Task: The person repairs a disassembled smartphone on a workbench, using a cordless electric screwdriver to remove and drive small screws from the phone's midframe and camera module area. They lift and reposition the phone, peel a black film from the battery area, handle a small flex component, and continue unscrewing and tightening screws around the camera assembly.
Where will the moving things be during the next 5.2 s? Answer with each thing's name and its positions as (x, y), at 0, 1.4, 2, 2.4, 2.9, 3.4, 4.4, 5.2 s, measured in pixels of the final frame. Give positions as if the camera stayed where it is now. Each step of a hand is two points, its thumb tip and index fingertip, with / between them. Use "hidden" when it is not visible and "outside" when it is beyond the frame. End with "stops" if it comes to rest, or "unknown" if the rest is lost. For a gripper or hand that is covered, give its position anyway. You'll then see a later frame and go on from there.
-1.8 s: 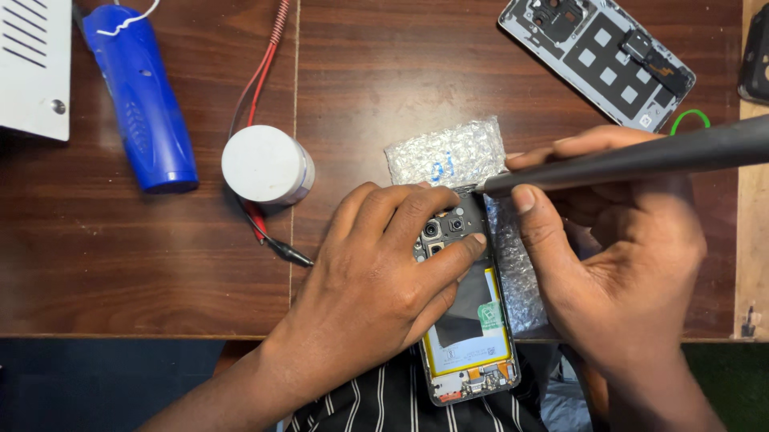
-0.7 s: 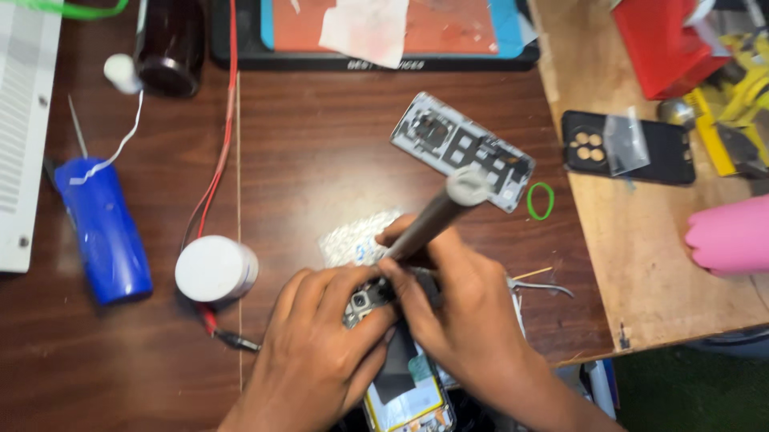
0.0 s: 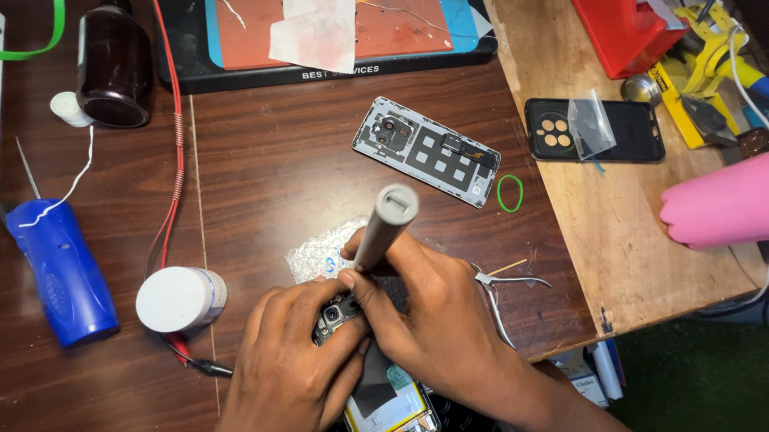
grey electric screwdriver pen: (382, 230) (482, 305) (477, 303) (476, 307) (474, 311) (473, 314) (471, 302) (459, 306)
left hand: (357, 354)/(362, 317) (364, 371)/(360, 319) stops
right hand: (350, 274)/(359, 247) (435, 311)/(460, 290) (430, 309)/(453, 289) (425, 315)/(446, 284) (428, 316)/(450, 287) (425, 318)/(444, 291) (414, 325)/(431, 287) (405, 328)/(420, 293)

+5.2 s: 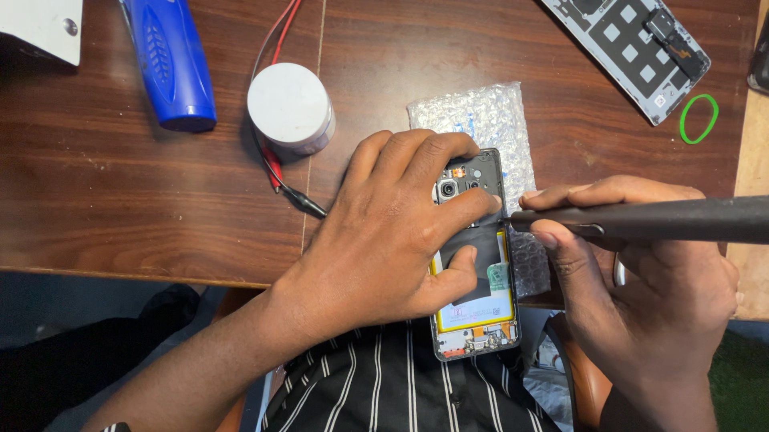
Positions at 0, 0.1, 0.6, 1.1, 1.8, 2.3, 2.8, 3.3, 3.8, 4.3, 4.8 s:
grey electric screwdriver pen: (646, 221) (646, 221) (644, 223) (649, 230) (658, 228) (651, 232) (658, 226) (654, 243) (646, 249) (644, 238) (665, 227)
right hand: (546, 228)/(592, 191) (545, 227)/(590, 191) (549, 227)/(588, 195) (540, 229)/(580, 204) (557, 229)/(609, 193) (558, 229)/(607, 194) (561, 227)/(597, 196) (555, 232)/(586, 211) (554, 240)/(591, 216) (569, 229)/(592, 204) (637, 224)/(652, 211)

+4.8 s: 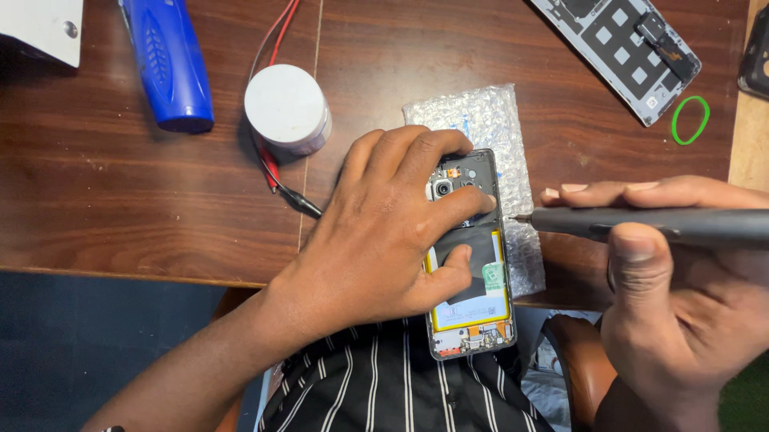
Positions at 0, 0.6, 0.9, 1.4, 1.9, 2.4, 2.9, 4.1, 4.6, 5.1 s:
grey electric screwdriver pen: (655, 224) (665, 188) (631, 154) (559, 140) (617, 143) outside outside outside outside (692, 177)
left hand: (463, 255)/(472, 204) (468, 260)/(485, 204) (461, 262)/(480, 204) (461, 263)/(481, 201) (461, 261)/(491, 191) (571, 188)/(564, 165) (542, 158)/(548, 155) (569, 100)/(566, 89) (522, 94)/(530, 74) (512, 229)/(520, 187)
right hand: (627, 221)/(642, 209) (707, 198)/(689, 173) (632, 164)/(637, 156) (517, 143)/(540, 131) (618, 143)/(620, 140) (746, 158)/(715, 146) outside outside outside (717, 177)/(671, 150)

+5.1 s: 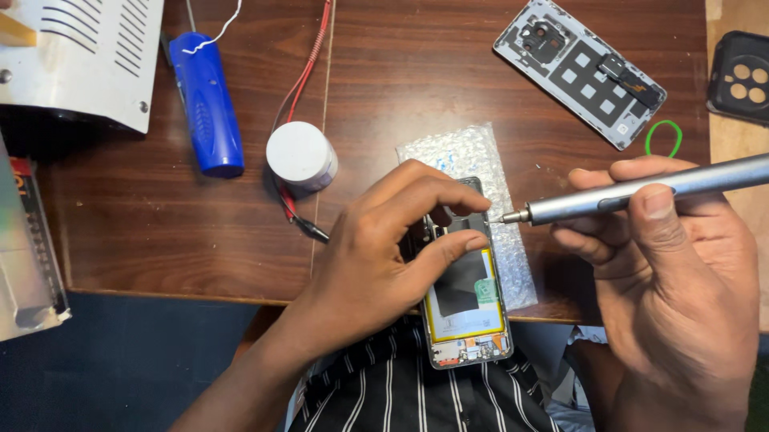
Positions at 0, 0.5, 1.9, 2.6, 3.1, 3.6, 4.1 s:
grey electric screwdriver pen: (643, 192) (640, 200) (643, 239) (613, 244) (603, 233) (599, 221) (603, 220)
left hand: (479, 241)/(483, 206) (485, 239)/(480, 227) (447, 235)/(452, 206) (451, 252)/(460, 237) stops
right hand: (661, 190)/(624, 170) (655, 200)/(624, 180) (610, 238)/(646, 220) (538, 247)/(571, 219) (518, 244)/(540, 219) (514, 241)/(528, 211) (514, 242)/(528, 212)

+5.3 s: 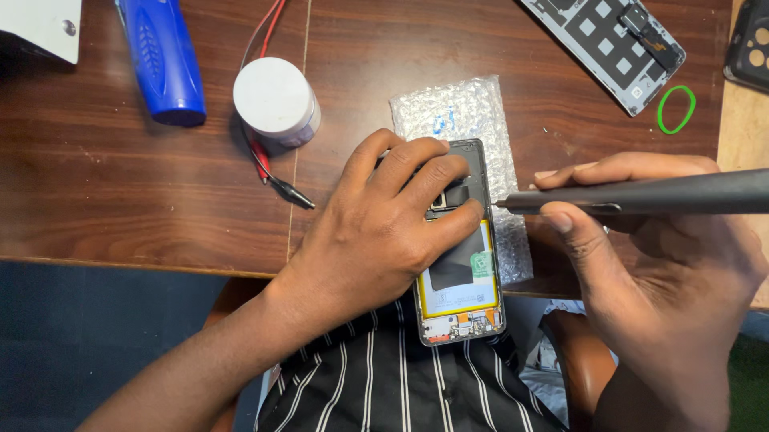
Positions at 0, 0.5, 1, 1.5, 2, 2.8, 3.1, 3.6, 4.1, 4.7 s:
grey electric screwdriver pen: (643, 197) (646, 198) (646, 195) (642, 191) (641, 191) (653, 203) (650, 194) (675, 201) (693, 195) (679, 206)
opened smartphone with exposed battery: (454, 242) (456, 241) (457, 242) (457, 241) (457, 240) (460, 243) (458, 242) (467, 241) (480, 240) (469, 239)
left hand: (450, 220)/(465, 203) (452, 227)/(468, 201) (455, 227)/(467, 207) (455, 228)/(465, 208) (451, 228)/(463, 208) (438, 220)/(463, 188) (460, 223)/(468, 198) (468, 244)/(469, 160) (456, 233)/(437, 171) (462, 253)/(480, 209)
right hand: (554, 209)/(593, 170) (539, 214)/(570, 177) (547, 208)/(565, 174) (545, 201)/(559, 175) (556, 200)/(573, 173) (541, 206)/(563, 187) (543, 203)/(562, 179) (617, 191)/(627, 179) (610, 213)/(598, 190) (575, 210)/(604, 175)

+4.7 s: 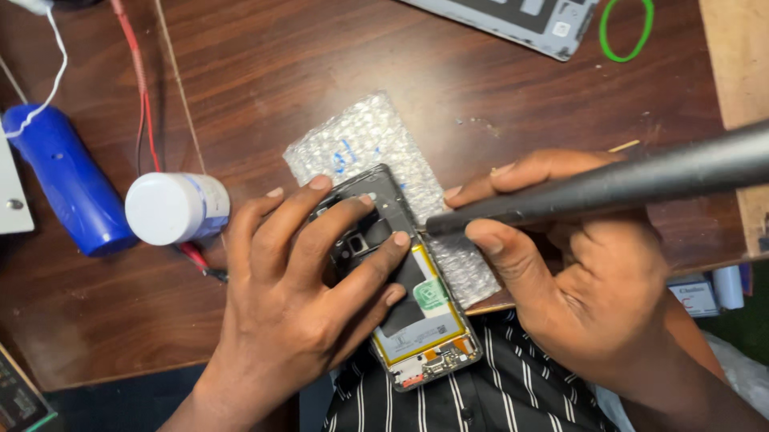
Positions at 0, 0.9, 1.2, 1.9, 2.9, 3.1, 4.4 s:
grey electric screwdriver pen: (607, 187) (509, 198) (501, 197) (506, 207) (552, 168) (532, 180) (549, 172)
opened smartphone with exposed battery: (396, 278) (392, 279) (390, 282) (382, 287) (372, 286) (372, 275) (373, 207)
left hand: (403, 289)/(401, 241) (388, 282)/(396, 241) (370, 268)/(390, 241) (360, 272)/(379, 244) (353, 281)/(312, 250) (370, 254)/(317, 228) (365, 191)/(381, 162)
right hand: (484, 225)/(507, 173) (419, 253)/(422, 215) (416, 249)/(416, 215) (414, 252)/(426, 225) (476, 267)/(464, 239) (469, 260)/(458, 234) (488, 239)/(472, 207)

